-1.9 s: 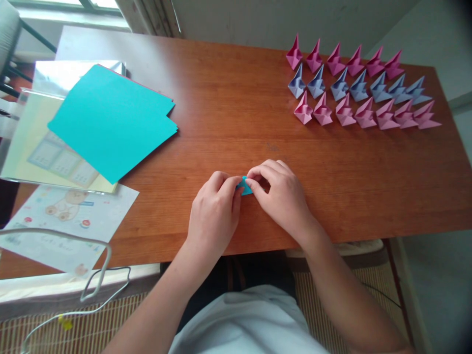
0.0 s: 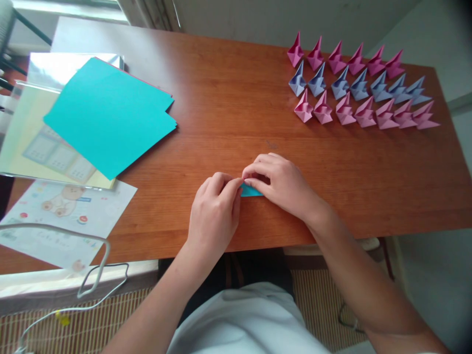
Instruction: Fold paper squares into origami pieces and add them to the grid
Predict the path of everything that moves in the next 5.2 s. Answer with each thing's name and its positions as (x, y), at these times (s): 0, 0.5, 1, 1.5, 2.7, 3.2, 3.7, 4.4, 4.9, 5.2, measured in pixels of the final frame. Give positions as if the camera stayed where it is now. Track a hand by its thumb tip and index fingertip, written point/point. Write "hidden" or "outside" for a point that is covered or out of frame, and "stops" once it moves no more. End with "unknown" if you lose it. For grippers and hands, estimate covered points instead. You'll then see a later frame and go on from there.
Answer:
left hand: (240, 189)/(244, 183) (265, 225)/(258, 196) (278, 237)/(258, 195) (283, 241)/(262, 197) (257, 236)/(250, 197) (236, 234)/(234, 193) (240, 208)/(248, 188) (241, 194)/(249, 181) (242, 194)/(251, 182) (250, 194)/(251, 177)
right hand: (247, 179)/(245, 183) (247, 179)/(246, 183) (247, 179)/(246, 183) (246, 179)/(246, 183) (273, 213)/(260, 193) (273, 212)/(258, 194) (264, 199)/(257, 192) (258, 187)/(253, 187) (258, 190)/(255, 185) (259, 192)/(253, 185)

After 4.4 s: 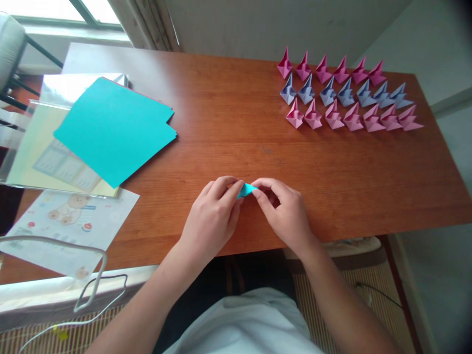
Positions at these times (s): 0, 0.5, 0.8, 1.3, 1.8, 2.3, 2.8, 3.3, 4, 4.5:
small folded teal origami paper: (246, 190) (247, 190) (247, 188) (245, 188) (247, 192) (245, 195) (251, 193) (252, 198) (249, 190) (249, 187)
left hand: (238, 197)/(247, 185) (240, 197)/(248, 185) (247, 197)/(248, 181) (245, 197)/(246, 180) (240, 200)/(248, 185) (239, 201)/(251, 188) (251, 203)/(252, 188) (261, 207)/(253, 194) (256, 198)/(253, 198) (257, 198)/(249, 204)
right hand: (255, 190)/(250, 190) (254, 192)/(251, 188) (255, 195)/(249, 188) (253, 195)/(244, 186) (260, 193)/(248, 188) (253, 197)/(245, 189) (260, 197)/(254, 194) (260, 199)/(253, 194) (258, 191)/(254, 186) (259, 191)/(256, 185)

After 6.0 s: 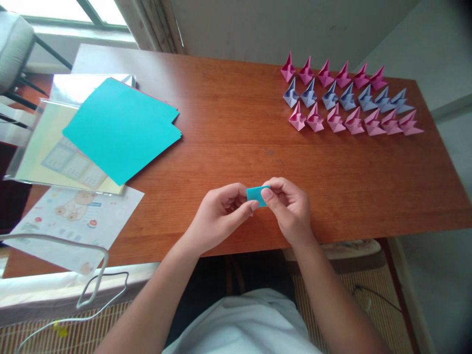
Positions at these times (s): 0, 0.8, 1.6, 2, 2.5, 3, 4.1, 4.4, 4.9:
small folded teal origami paper: (257, 196) (256, 200) (254, 193) (253, 192) (252, 202) (249, 196) stops
left hand: (264, 209)/(251, 213) (266, 216)/(247, 216) (263, 204)/(248, 208) (261, 201)/(252, 208) (260, 204)/(253, 214) (242, 197)/(244, 199) (237, 207)/(247, 198) stops
right hand: (262, 191)/(262, 198) (258, 196)/(262, 202) (257, 191)/(257, 194) (257, 194)/(255, 198) (255, 196)/(252, 198) (248, 193)/(246, 190) (248, 205)/(247, 202) (249, 205)/(248, 205) (251, 201)/(245, 204)

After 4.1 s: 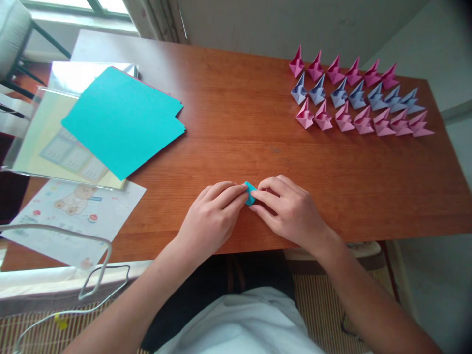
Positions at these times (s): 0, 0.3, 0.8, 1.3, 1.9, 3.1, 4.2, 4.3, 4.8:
left hand: (241, 205)/(252, 196) (243, 204)/(251, 195) (242, 201)/(249, 196) (245, 194)/(249, 196) (243, 194)/(247, 195) (248, 194)/(244, 198) (250, 195)/(249, 187) (250, 197)/(250, 188) (256, 199)/(253, 193)
right hand: (253, 204)/(251, 200) (254, 204)/(252, 203) (255, 199)/(249, 203) (254, 192)/(251, 196) (254, 190)/(249, 189) (259, 195)/(260, 199) (265, 195)/(261, 198) (264, 196)/(262, 196) (259, 195)/(259, 185)

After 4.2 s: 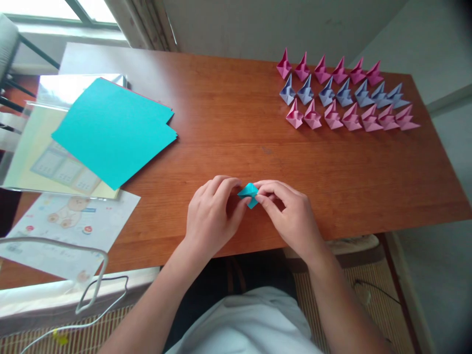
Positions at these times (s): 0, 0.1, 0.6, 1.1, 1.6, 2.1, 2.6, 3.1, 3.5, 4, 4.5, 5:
left hand: (244, 198)/(242, 189) (245, 199)/(244, 191) (250, 202)/(247, 196) (250, 201)/(245, 195) (249, 200)/(245, 194) (248, 193)/(246, 197) (253, 200)/(253, 205) (247, 191)/(251, 201) (248, 191)/(251, 199) (250, 195)/(250, 205) (251, 198)/(249, 210) (255, 202)/(251, 218)
right hand: (258, 197)/(255, 200) (258, 198)/(256, 198) (253, 197)/(252, 187) (251, 195)/(249, 194) (251, 193)/(243, 188) (253, 186)/(250, 179) (248, 191)/(250, 190) (257, 183)/(250, 190) (249, 189)/(251, 198) (248, 187)/(247, 191) (246, 186)/(251, 197) (250, 187)/(255, 201)

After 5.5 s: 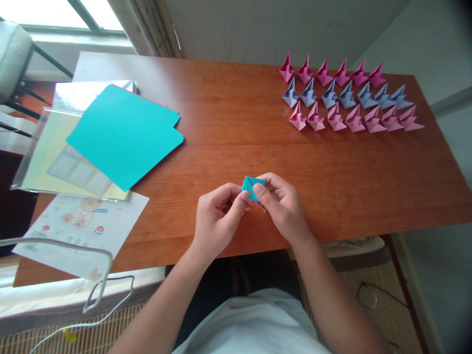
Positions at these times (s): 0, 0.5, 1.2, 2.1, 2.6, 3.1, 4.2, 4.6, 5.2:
small folded teal origami paper: (252, 188) (254, 188) (251, 195) (250, 202) (250, 204) (249, 199) (247, 194) (247, 197) (243, 194)
left hand: (252, 194)/(249, 207) (255, 194)/(254, 203) (247, 184)/(255, 209) (258, 197)/(251, 203) (259, 198)/(253, 206) (255, 194)/(251, 200) (256, 192)/(252, 196) (259, 195)/(253, 199) (249, 188)/(253, 197)
right hand: (254, 186)/(254, 196) (256, 189)/(256, 195) (260, 201)/(252, 198) (255, 197)/(255, 206) (259, 209)/(253, 212) (259, 206)/(250, 208) (251, 201)/(251, 203) (252, 205)/(250, 208) (248, 190)/(248, 193)

